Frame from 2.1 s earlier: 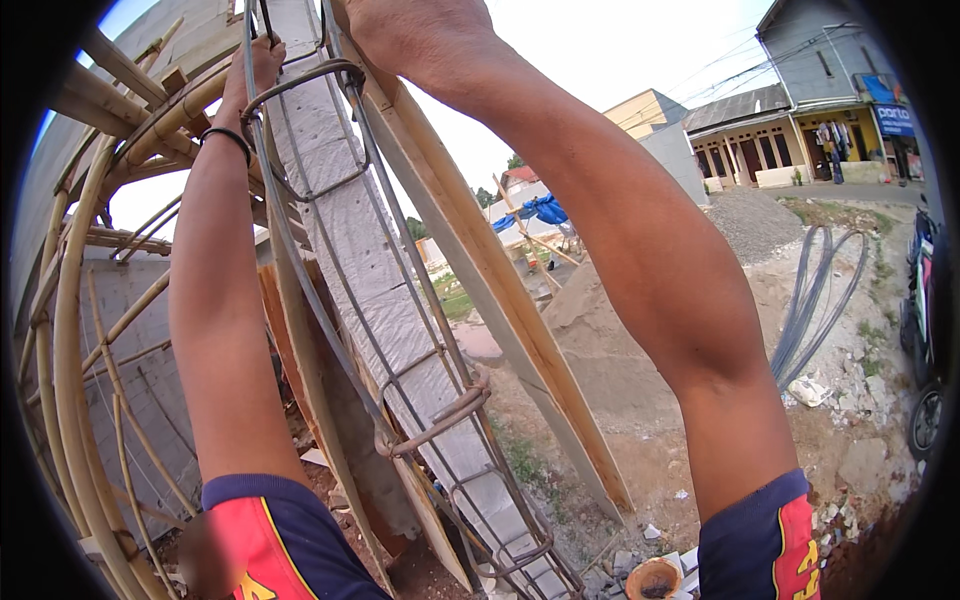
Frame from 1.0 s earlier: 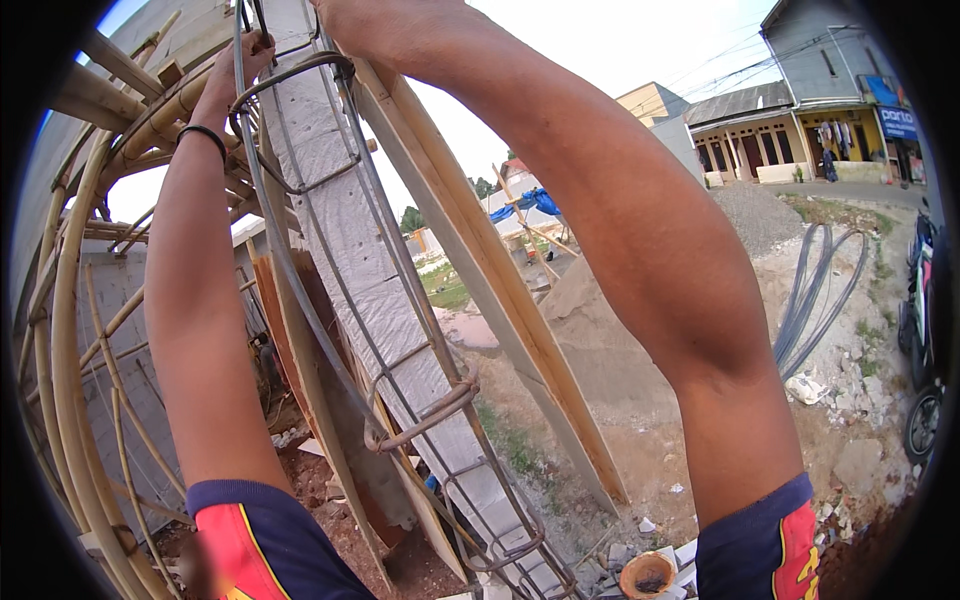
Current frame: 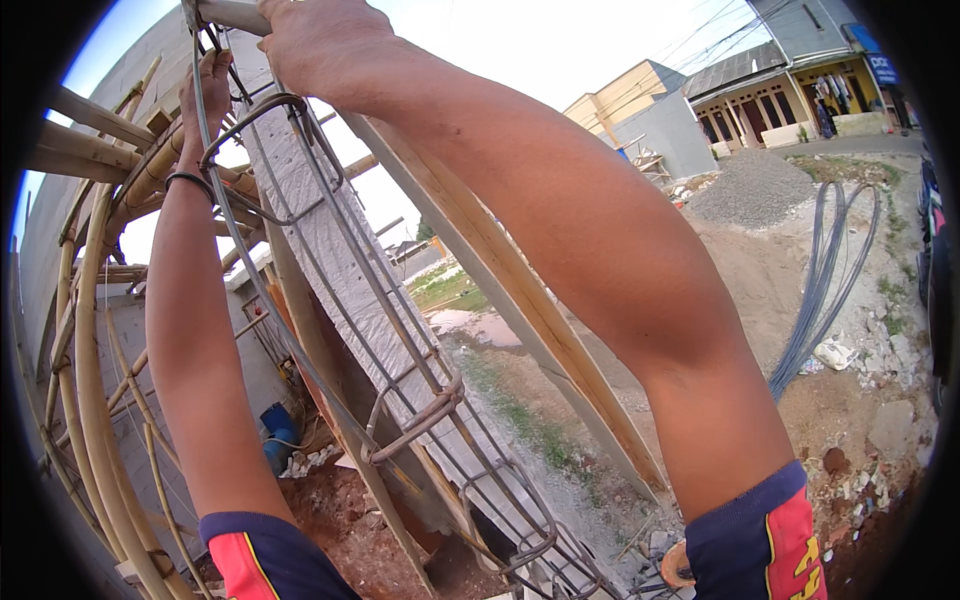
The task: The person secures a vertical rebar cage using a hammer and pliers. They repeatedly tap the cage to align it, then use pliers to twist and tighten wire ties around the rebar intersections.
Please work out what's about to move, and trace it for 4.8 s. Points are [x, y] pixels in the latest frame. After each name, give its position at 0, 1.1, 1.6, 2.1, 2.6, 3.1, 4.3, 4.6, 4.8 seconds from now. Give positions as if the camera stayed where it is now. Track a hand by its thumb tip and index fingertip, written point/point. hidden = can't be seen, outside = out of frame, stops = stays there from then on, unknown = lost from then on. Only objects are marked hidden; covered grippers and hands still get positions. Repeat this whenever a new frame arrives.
wooden-handled hammer: [240, 16] hidden hidden hidden [379, 75] [271, 30] [263, 38] hidden hidden
left hand: [224, 50]/[220, 54] [231, 51]/[231, 56] [230, 51]/[229, 56] [231, 53]/[228, 59] [240, 46]/[233, 61] [242, 47]/[236, 69] [246, 51]/[233, 69] [241, 53]/[236, 76] [238, 52]/[234, 76]
right hand: [279, 39]/[278, 18] [277, 11]/outside [268, 13]/outside outside outside [281, 41]/[288, 18] [272, 36]/[288, 18] [279, 30]/[297, 6] [285, 28]/[302, 2]

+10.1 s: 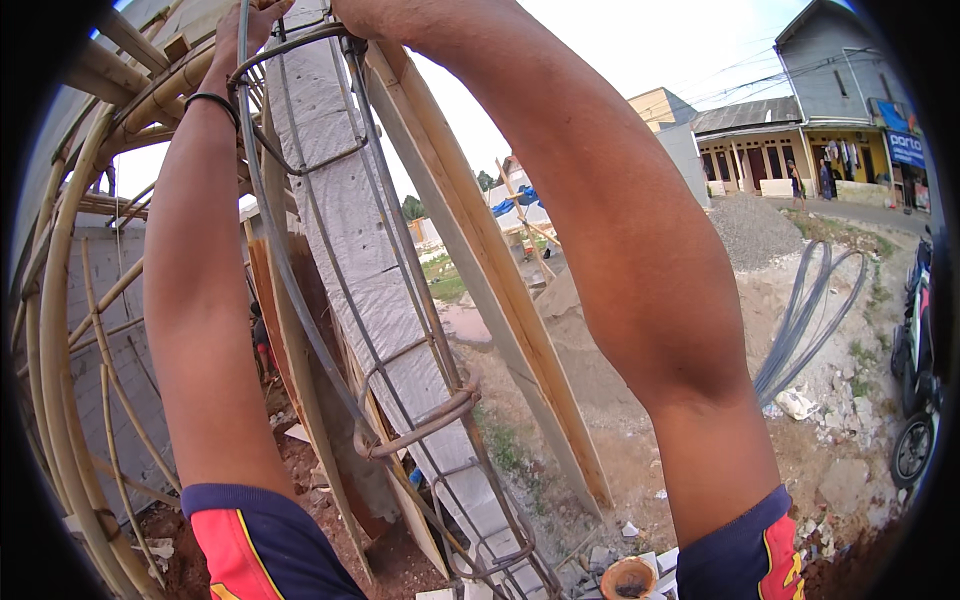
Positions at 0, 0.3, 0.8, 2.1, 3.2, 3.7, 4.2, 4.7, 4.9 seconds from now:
wooden-handled hammer: hidden hidden [546, 31] outside outside outside outside stops
vertical rebar cage: [384, 348] [386, 349] [368, 345] outside stops
left hand: [284, 2]/[280, 14] [280, 3]/[276, 10] [276, 8]/[272, 12] outside outside outside outside outside outside
right hand: outside outside [530, 55]/[538, 29] outside outside outside outside outside outside

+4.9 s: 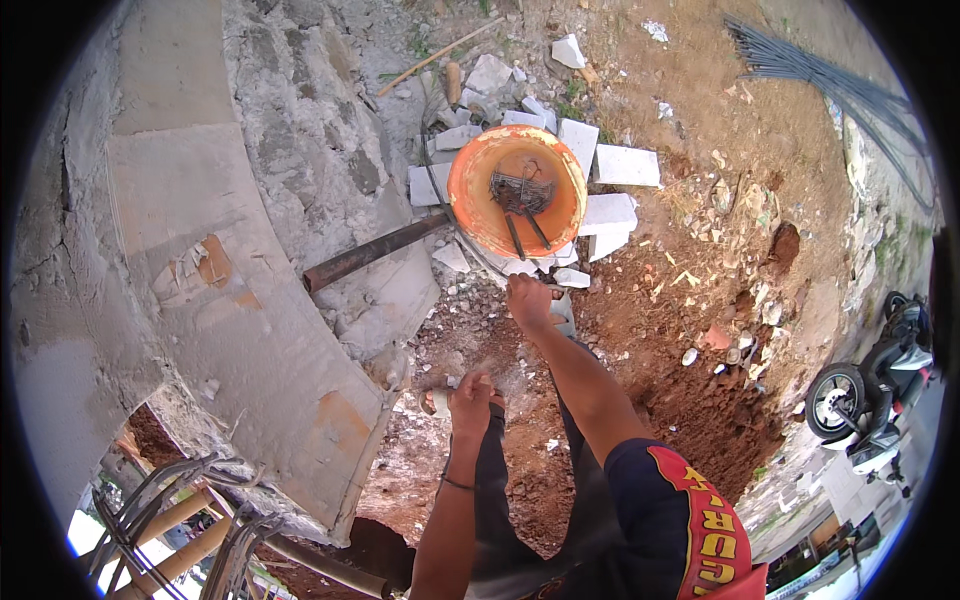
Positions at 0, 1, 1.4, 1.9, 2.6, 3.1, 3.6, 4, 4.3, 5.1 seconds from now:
long dark steel pliers: [522, 223] [522, 223] [522, 223] [518, 218] [362, 571] [213, 589] outside stops
left hand: [485, 385]/[487, 372] [476, 265]/[489, 270] [620, 405]/[617, 380] [556, 501]/[563, 506] outside outside unknown
right hand: [510, 284]/[514, 285] [703, 446]/[706, 439] [677, 460]/[677, 459] [531, 222]/[541, 217] [503, 472]/[462, 441] [275, 513]/[245, 498] unknown

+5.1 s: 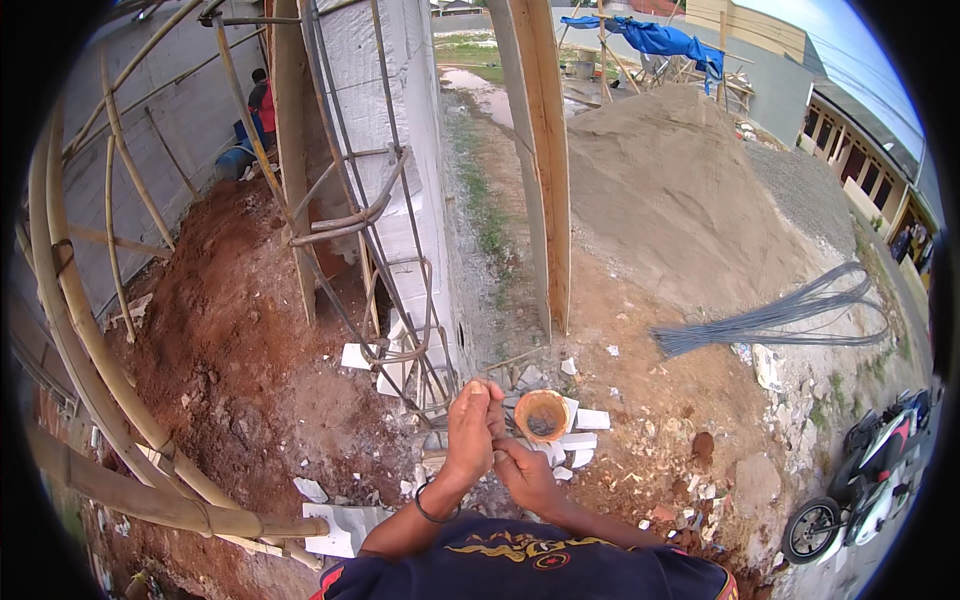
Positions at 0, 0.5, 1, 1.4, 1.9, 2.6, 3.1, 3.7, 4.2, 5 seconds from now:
thin tie wire: hidden hidden [450, 386] [441, 387] [430, 420] [398, 413] [455, 283] hidden hidden [462, 159]
vertical rebar cage: [357, 202] [357, 202] [357, 202] [357, 202] [357, 202] [357, 202] [354, 216] [363, 220] [373, 218] [371, 210]
left hand: [478, 383]/[497, 399] [471, 411]/[486, 428] [427, 404]/[429, 391] [414, 403]/[420, 392] [413, 416]/[423, 418] [343, 413]/[354, 382] [281, 275]/[313, 211] [280, 229]/[323, 226] [293, 224]/[324, 225] [365, 176]/[373, 161]
right hand: [505, 449]/[496, 440] [469, 399]/[460, 391] [433, 410]/[431, 409] [417, 419]/[423, 431] [442, 429]/[432, 435] [432, 392]/[433, 388] [388, 297]/[447, 236] [431, 143]/[404, 184] [429, 141]/[408, 180] [475, 163]/[466, 154]

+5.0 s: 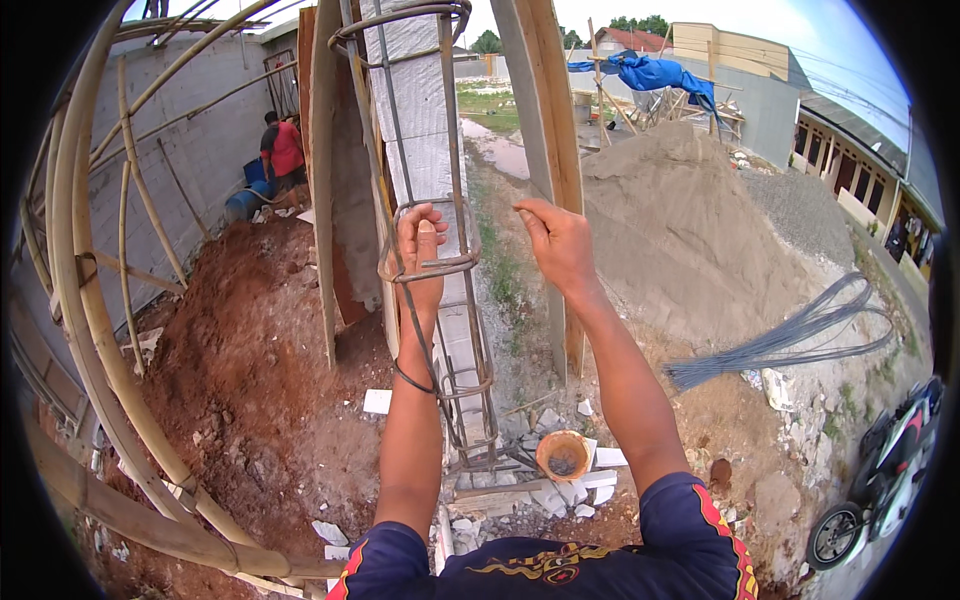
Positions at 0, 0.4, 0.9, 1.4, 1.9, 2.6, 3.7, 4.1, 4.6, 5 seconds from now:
long dark steel pliers: [513, 457] [513, 457] [513, 457] [513, 457] [513, 457] [513, 457] [524, 458] [619, 311] [520, 260] [513, 261]
thin tie wire: [514, 210] [546, 172] [489, 180] [469, 209] [458, 228] hidden hidden hidden hidden hidden
vertical rebar cage: [430, 255] [429, 255] [430, 257] [419, 264] [414, 260] [405, 264] [409, 274] [417, 265] stops
left hand: [425, 222]/[430, 208] [431, 217]/[430, 186] [436, 219]/[434, 188] [446, 217]/[446, 225] [448, 214]/[451, 216] [458, 211]/[445, 213] [455, 223]/[441, 221] [451, 231]/[439, 203] [458, 237]/[455, 242] [462, 238]/[455, 244]
right hand: [526, 214]/[518, 205] [557, 175]/[550, 167] [508, 184]/[500, 178] [488, 236]/[481, 219] [476, 253]/[470, 227] [552, 387]/[553, 388] [527, 486]/[529, 473] [606, 382]/[604, 360] [531, 326]/[515, 307] [527, 325]/[510, 308]

